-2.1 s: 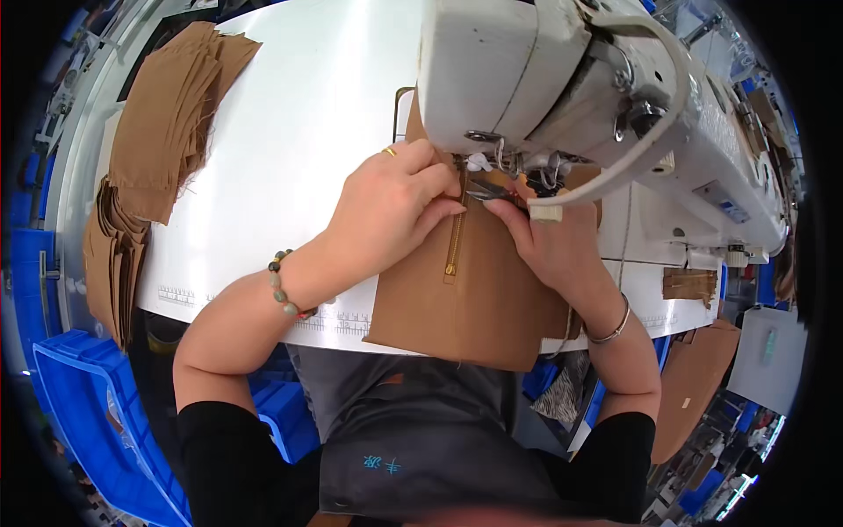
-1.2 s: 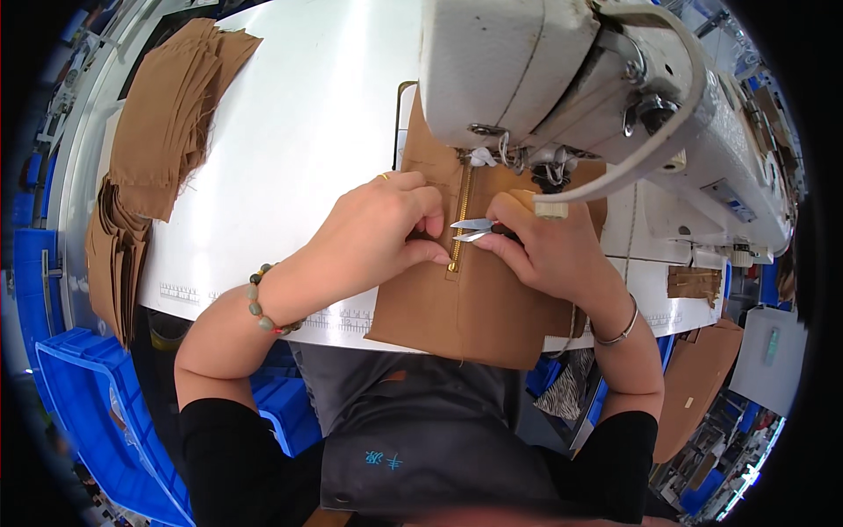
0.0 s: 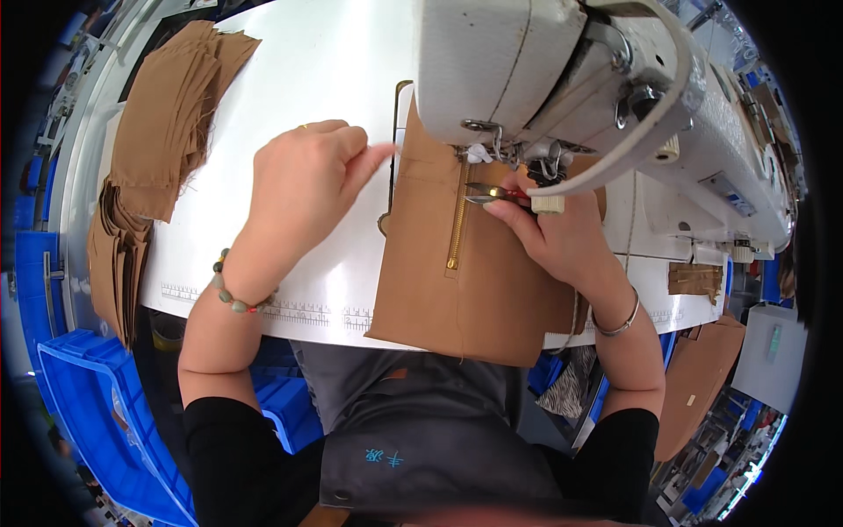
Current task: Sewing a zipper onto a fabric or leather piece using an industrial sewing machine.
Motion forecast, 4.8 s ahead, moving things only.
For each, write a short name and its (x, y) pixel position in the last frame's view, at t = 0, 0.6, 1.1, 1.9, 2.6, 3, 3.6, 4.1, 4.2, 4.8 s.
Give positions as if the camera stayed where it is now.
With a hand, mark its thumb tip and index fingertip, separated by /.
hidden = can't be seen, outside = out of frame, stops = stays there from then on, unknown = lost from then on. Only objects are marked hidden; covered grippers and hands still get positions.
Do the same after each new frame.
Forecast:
brown fabric panel with gold zipper: (490, 235) (490, 235) (490, 235) (492, 231) (495, 203) (505, 195) stops
red-handled thread snips: (503, 194) (493, 198) (500, 198) (541, 226) (609, 234) (642, 240) stops
left hand: (378, 155)/(343, 165) (444, 188)/(439, 191) (398, 165)/(389, 144) (429, 264)/(444, 179) (449, 250)/(446, 154) (457, 249)/(452, 156) (460, 250)/(450, 159) (462, 254)/(454, 169) stops
right hand: (487, 210)/(520, 210) (476, 212)/(490, 190) (487, 212)/(520, 203) (541, 238)/(558, 222) (568, 257)/(582, 212) unknown

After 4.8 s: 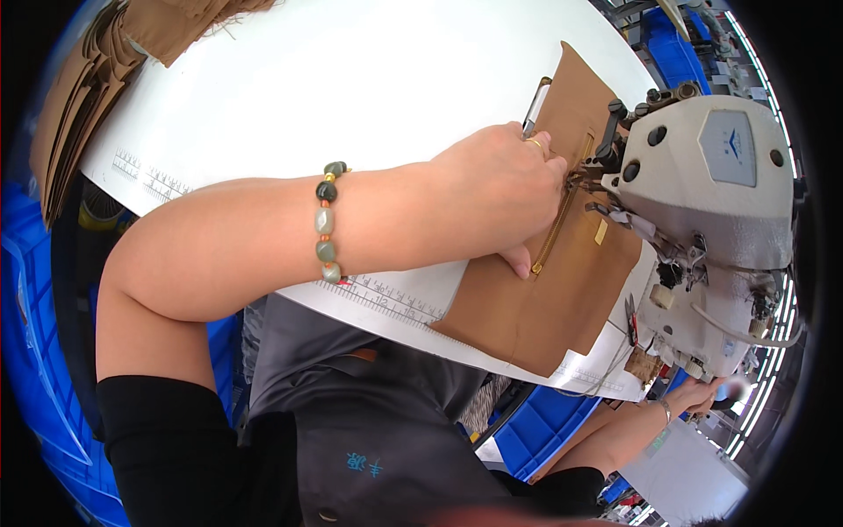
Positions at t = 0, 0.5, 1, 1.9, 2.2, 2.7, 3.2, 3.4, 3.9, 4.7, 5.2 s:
brown fabric panel with gold zipper: (570, 232) (555, 230) (551, 232) (549, 223) (565, 227) (572, 233) (574, 228) (573, 227) (572, 227) (560, 228) (556, 227)
left hand: (511, 270)/(531, 180) (500, 253)/(544, 166) (496, 255)/(533, 164) (499, 252)/(530, 161) (521, 219)/(545, 156) (450, 315)/(490, 287) (492, 255)/(525, 252) (502, 259)/(529, 258) (480, 267)/(491, 261) (480, 287)/(524, 235) (477, 301)/(525, 235)
right hand: (724, 377)/(720, 368) (678, 342)/(685, 339) (556, 237)/(566, 207) (524, 247)/(542, 214) (489, 323)/(533, 271) (483, 329)/(519, 288) (579, 301)/(578, 326) (572, 304)/(574, 327) (578, 305)/(557, 296) (513, 299)/(532, 264) (504, 302)/(539, 255)

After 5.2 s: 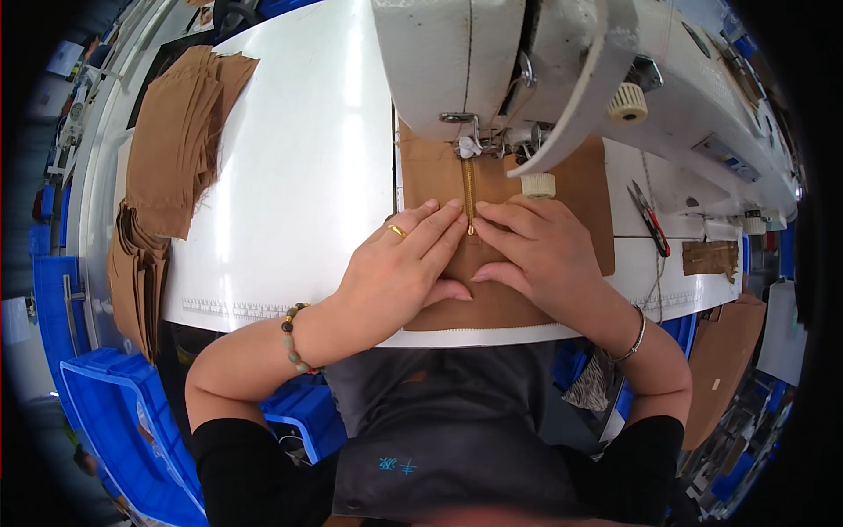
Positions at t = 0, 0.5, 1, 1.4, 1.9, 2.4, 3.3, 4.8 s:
brown fabric panel with gold zipper: (501, 187) (500, 170) (497, 157) (497, 152) (495, 147) (492, 141) (494, 137) (497, 133)
left hand: (458, 290)/(458, 216) (456, 270)/(461, 197) (462, 247)/(456, 176) (459, 246)/(452, 182) (461, 242)/(452, 178) (463, 237)/(455, 179) (462, 234)/(457, 171) (468, 229)/(453, 183)
right hand: (483, 279)/(480, 223) (485, 258)/(484, 208) (480, 239)/(476, 186) (482, 231)/(480, 184) (481, 226)/(476, 178) (487, 214)/(480, 173) (477, 226)/(473, 168) unknown

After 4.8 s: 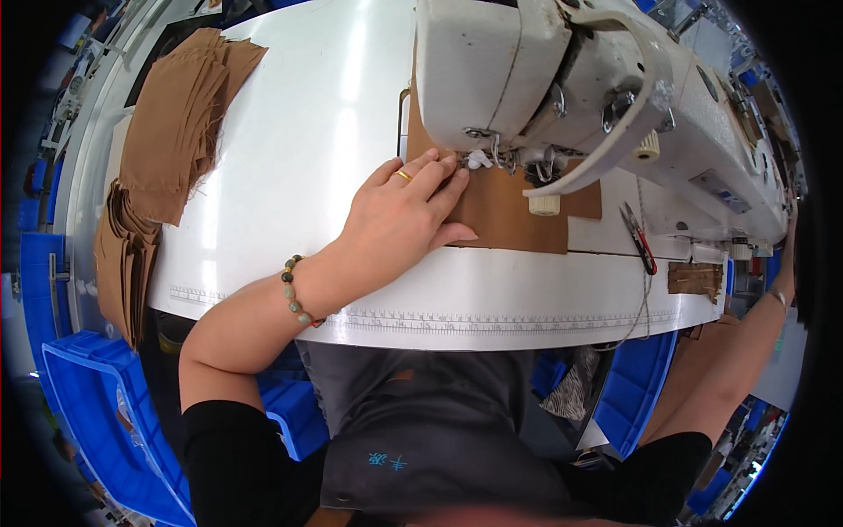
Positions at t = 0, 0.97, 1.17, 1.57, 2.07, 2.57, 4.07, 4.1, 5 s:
brown fabric panel with gold zipper: (501, 145) (500, 156) (505, 161) (537, 168) (535, 178) (532, 229) stops
red-handled thread snips: (639, 240) (639, 240) (639, 240) (639, 240) (647, 243) (641, 310) stops
left hand: (464, 236)/(453, 190) (463, 236)/(455, 176) (459, 235)/(449, 178) (455, 228)/(449, 178) (526, 279)/(526, 199) (447, 321)/(458, 262) (441, 255)/(448, 176) stops

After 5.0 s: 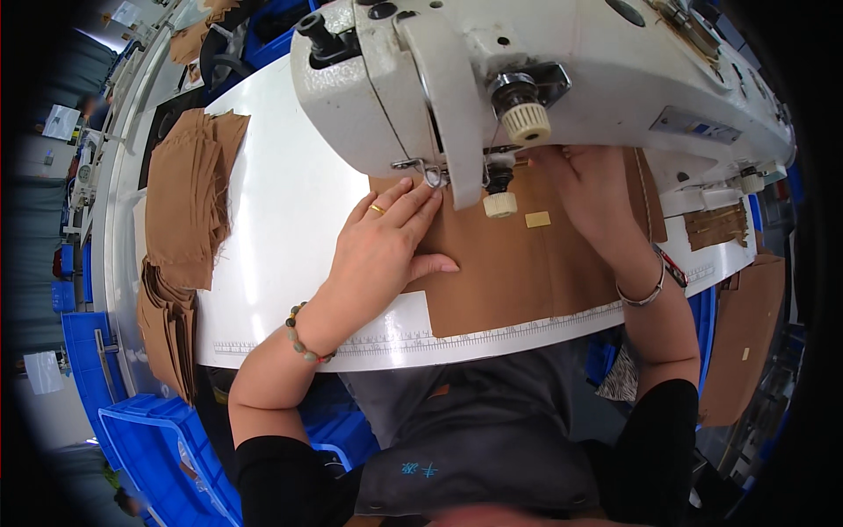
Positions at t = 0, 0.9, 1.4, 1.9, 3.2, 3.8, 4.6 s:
brown fabric panel with gold zipper: (511, 227) (518, 223) (521, 213) (512, 270) (529, 269) (529, 269) (540, 279)
red-handled thread snips: (672, 267) (672, 267) (672, 267) (672, 267) (672, 267) (672, 267) (651, 296)
left hand: (449, 268)/(433, 194) (448, 272)/(428, 193) (433, 278)/(454, 234) (417, 338)/(434, 300) (424, 328)/(437, 305) (426, 323)/(438, 305) (410, 321)/(436, 295)

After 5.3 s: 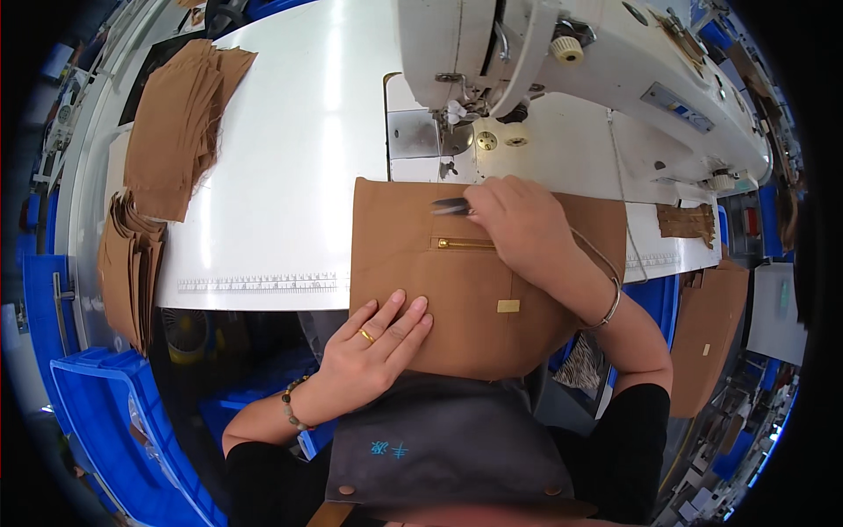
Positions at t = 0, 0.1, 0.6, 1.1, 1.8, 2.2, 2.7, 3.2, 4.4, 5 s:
brown fabric panel with gold zipper: (485, 274) (482, 272) (475, 284) (480, 290) (505, 258) (504, 255) stops
red-handled thread snips: (464, 207) (444, 221) (453, 182) (609, 173) (502, 278) (495, 266) (494, 267) (501, 259) (488, 267) (489, 267)
left hand: (399, 338)/(422, 317) (399, 341)/(423, 319) (397, 355)/(415, 334) (396, 357)/(414, 338) (428, 319)/(450, 275) (432, 317)/(451, 275) (434, 313)/(451, 277) (435, 313)/(451, 275) (445, 318)/(447, 275) (427, 371)/(452, 286)
right hand: (479, 211)/(482, 200) (461, 232)/(462, 222) (464, 188)/(469, 176) (607, 184)/(612, 173) (505, 291)/(503, 252) (498, 287)/(500, 247) (499, 285)/(499, 247) (500, 272)/(508, 257) (493, 280)/(502, 275) (491, 281)/(501, 273)

